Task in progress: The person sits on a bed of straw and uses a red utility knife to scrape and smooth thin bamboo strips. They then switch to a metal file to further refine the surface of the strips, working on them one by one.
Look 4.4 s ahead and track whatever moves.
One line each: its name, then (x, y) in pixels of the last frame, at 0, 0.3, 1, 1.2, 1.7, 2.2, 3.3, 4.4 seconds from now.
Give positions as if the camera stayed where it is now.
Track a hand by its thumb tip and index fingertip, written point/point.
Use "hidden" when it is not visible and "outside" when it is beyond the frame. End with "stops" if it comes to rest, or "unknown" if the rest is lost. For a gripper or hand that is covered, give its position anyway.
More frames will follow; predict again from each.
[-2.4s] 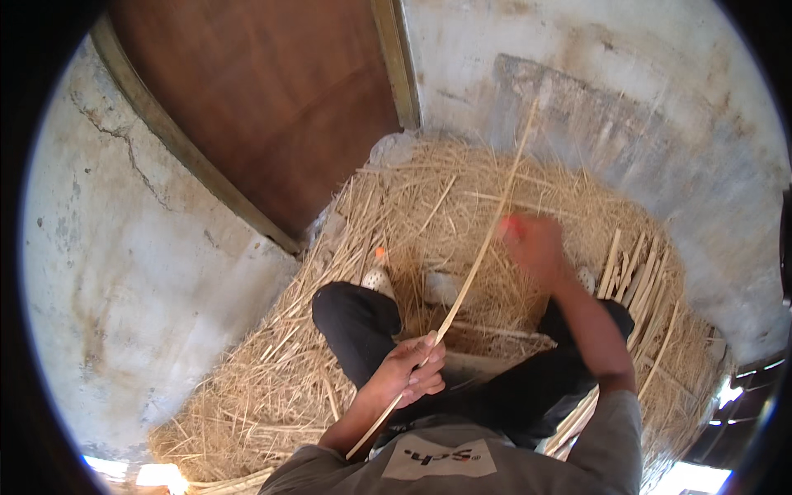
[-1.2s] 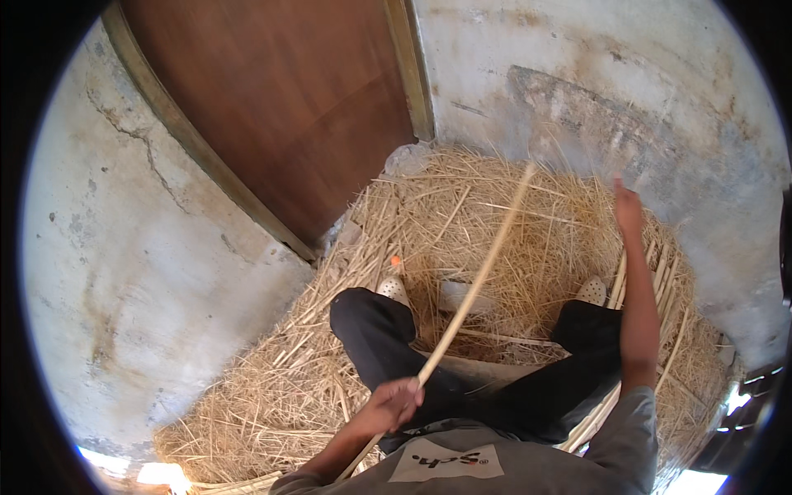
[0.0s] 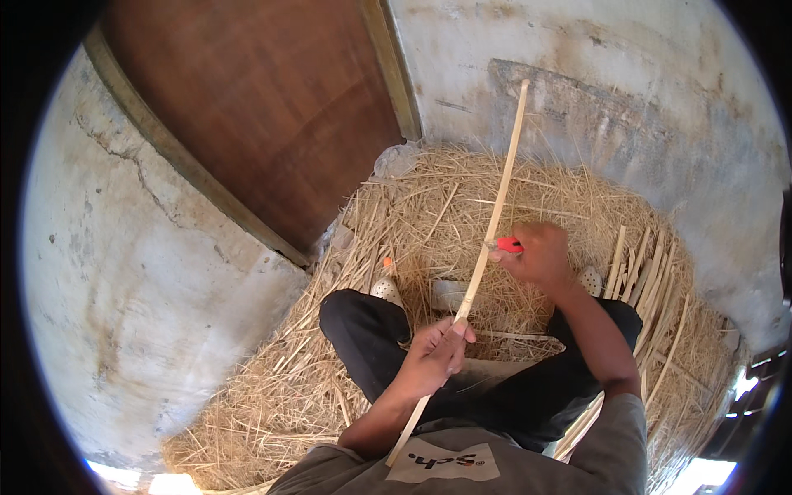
long thin bamboo strip: (475, 282) (478, 285) (474, 293) (476, 305) (467, 325) (429, 283) (469, 262) (461, 270)
red utility knife: (507, 245) (509, 254) (521, 220) (546, 194) (578, 175) (565, 190) (480, 270) (489, 254)
left hand: (459, 321)/(471, 339) (460, 331)/(470, 350) (448, 352)/(459, 371) (437, 370)/(445, 391) (406, 401)/(412, 420) (420, 329)/(435, 324) (460, 309)/(466, 285) (450, 324)/(449, 300)
right hand: (479, 263)/(510, 256) (491, 261)/(526, 252) (505, 224)/(534, 224) (530, 192)/(553, 201) (564, 172)/(584, 180) (548, 182)/(559, 196) (466, 275)/(505, 256) (470, 275)/(506, 262)

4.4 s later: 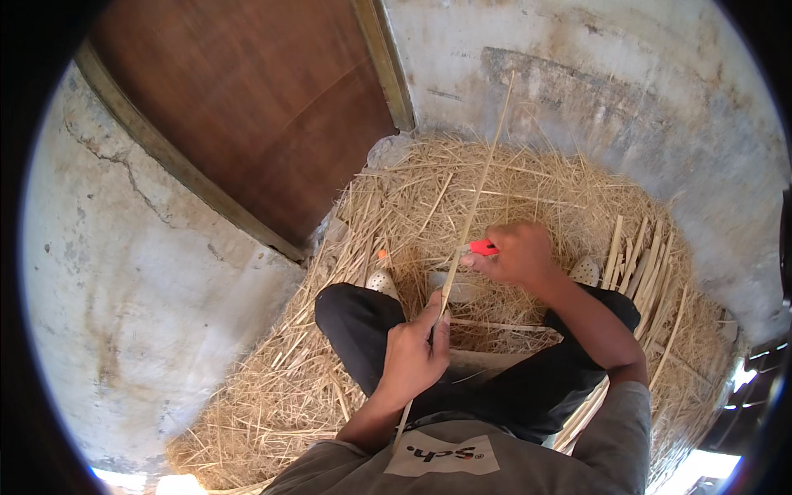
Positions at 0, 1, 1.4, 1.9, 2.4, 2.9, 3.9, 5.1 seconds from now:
long thin bamboo strip: (454, 265) (463, 276) (464, 279) (472, 312) (472, 324) (453, 310) (444, 296) (452, 267)
red utility knife: (483, 247) (494, 232) (494, 239) (569, 163) (576, 171) (582, 178) (561, 198) (477, 273)
left hand: (444, 320)/(442, 295) (444, 342)/(443, 318) (443, 350)/(442, 326) (420, 397)/(424, 369) (402, 405)/(410, 383) (413, 378)/(421, 362) (420, 360)/(435, 350) (444, 308)/(458, 293)
right hand: (463, 269)/(500, 254) (477, 241)/(509, 233) (479, 240)/(515, 235) (553, 156)/(574, 168) (608, 169)/(620, 183) (568, 163)/(579, 183) (542, 197)/(561, 210) (467, 271)/(498, 262)

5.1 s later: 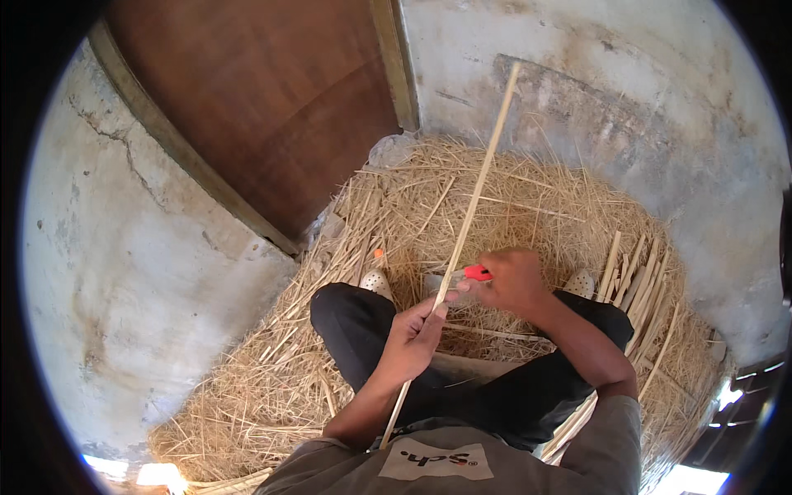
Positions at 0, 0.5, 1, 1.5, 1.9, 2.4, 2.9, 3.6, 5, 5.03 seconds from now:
long thin bamboo strip: (452, 265) (460, 268) (458, 269) (464, 280) (462, 294) (459, 296) (467, 295) (463, 303) (468, 307) (469, 306)
red utility knife: (475, 272) (474, 276) (476, 266) (492, 248) (510, 220) (504, 228) (511, 227) (507, 249) (527, 229) (534, 214)
left hand: (442, 305)/(457, 291) (450, 313)/(462, 297) (448, 311)/(462, 302) (451, 328)/(465, 315) (443, 348)/(458, 335) (434, 352)/(448, 337) (435, 363)/(448, 347) (430, 375)/(440, 358) (422, 388)/(430, 371) (421, 390)/(429, 371)
right hand: (467, 269)/(497, 262) (465, 278)/(499, 265) (464, 271)/(499, 260) (474, 262)/(508, 248) (493, 228)/(525, 228) (477, 252)/(506, 248) (492, 236)/(523, 237) (487, 260)/(515, 250) (511, 233)/(540, 235) (515, 223)/(544, 227)

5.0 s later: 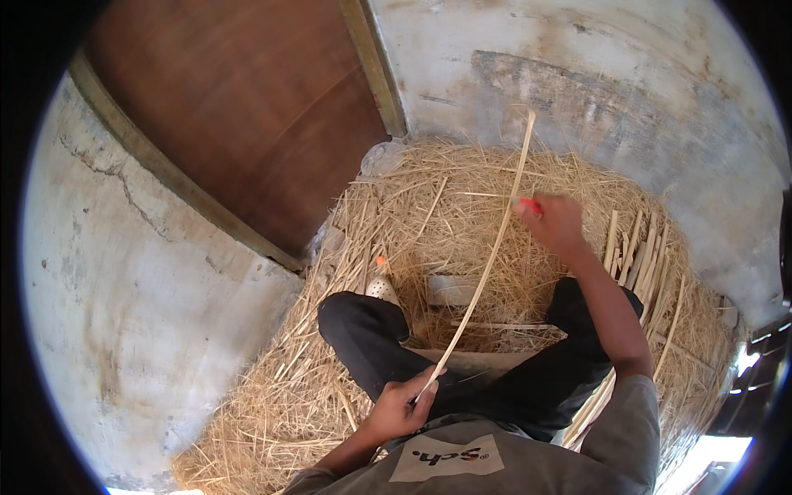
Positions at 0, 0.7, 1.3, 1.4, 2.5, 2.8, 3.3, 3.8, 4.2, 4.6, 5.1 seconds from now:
long thin bamboo strip: (474, 301) (491, 315) (475, 379) (441, 317) (472, 273) (474, 271) (471, 273) (475, 288) (467, 277) (482, 299) (506, 346)
red utility knife: (528, 205) (553, 191) (617, 171) (609, 174) (490, 282) (489, 279) (496, 252) (511, 212) (494, 244) (539, 184) (621, 162)
left hand: (436, 386)/(442, 368) (432, 415)/(435, 393) (409, 432)/(414, 418) (400, 417)/(407, 409) (456, 301)/(460, 329) (460, 304)/(467, 334) (463, 303)/(465, 333) (459, 325)/(459, 355) (454, 320)/(455, 351) (447, 365)/(441, 390) (422, 409)/(415, 428)
right hand: (511, 216)/(540, 216) (535, 194)/(554, 199) (607, 157)/(616, 183) (603, 162)/(612, 185) (478, 282)/(509, 268) (471, 295)/(505, 276) (475, 278)/(505, 259) (490, 224)/(524, 225) (480, 249)/(512, 234) (520, 187)/(543, 191) (616, 149)/(622, 172)

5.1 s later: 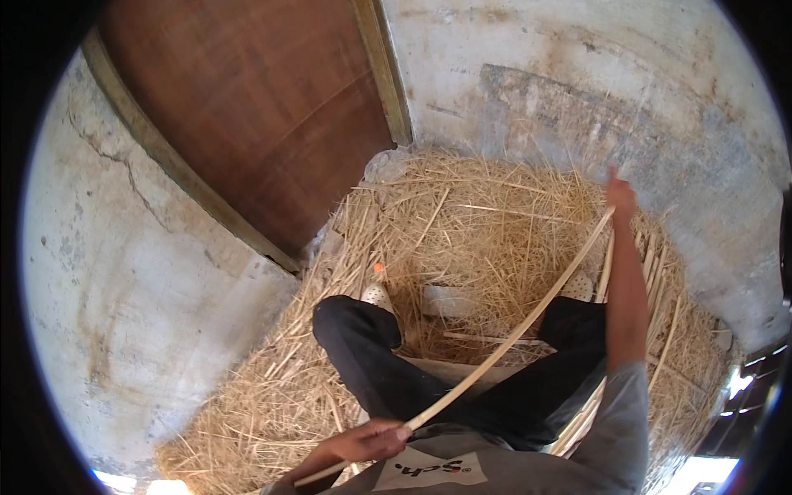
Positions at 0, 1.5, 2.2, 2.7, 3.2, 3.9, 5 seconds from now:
long thin bamboo strip: (491, 360) (451, 275) (457, 287) (463, 302) (458, 296) (476, 330) (459, 269)
red utility knife: (614, 179) (480, 241) (498, 209) (509, 210) (502, 221) (570, 172) (472, 285)
left hand: (405, 420)/(397, 438) (446, 313)/(446, 339) (447, 341)/(444, 363) (448, 364)/(442, 379) (438, 368)/(434, 380) (422, 422)/(417, 430) (454, 323)/(455, 299)
right hand: (609, 167)/(614, 190) (461, 253)/(498, 242) (476, 219)/(513, 218) (485, 223)/(517, 226) (483, 230)/(518, 224) (555, 165)/(569, 178) (458, 302)/(492, 279)

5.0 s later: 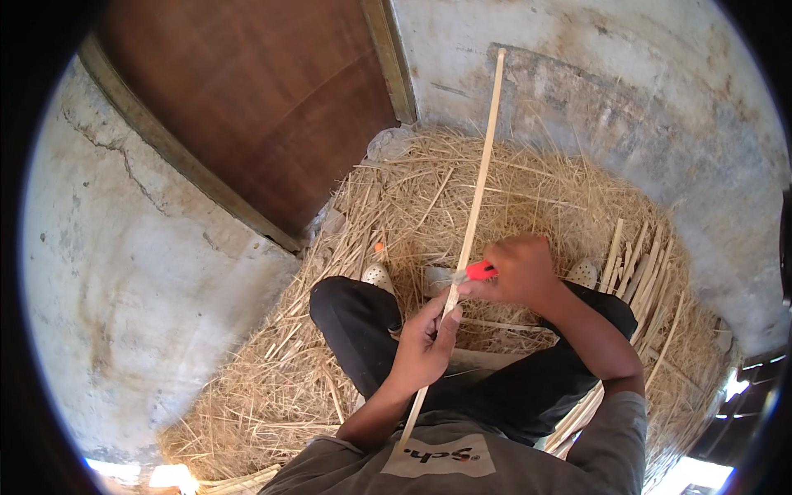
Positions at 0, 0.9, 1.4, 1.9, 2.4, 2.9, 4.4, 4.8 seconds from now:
long thin bamboo strip: (465, 254) (462, 274) (465, 276) (470, 270) (469, 290) (485, 321) hidden hidden
red utility knife: (479, 271) (480, 273) (491, 255) (509, 222) (515, 235) (604, 166) hidden hidden
left hand: (458, 310)/(460, 284) (447, 307)/(466, 296) (446, 318)/(465, 306) (447, 320)/(467, 308) (437, 355)/(455, 338) (416, 407)/(433, 391) (295, 288)/(277, 280) (338, 274)/(331, 277)
right hand: (463, 287)/(500, 265) (460, 286)/(498, 268) (470, 267)/(509, 258) (486, 234)/(526, 230) (495, 243)/(530, 239) (590, 161)/(609, 171) (652, 250)/(643, 275) (568, 393)/(565, 396)

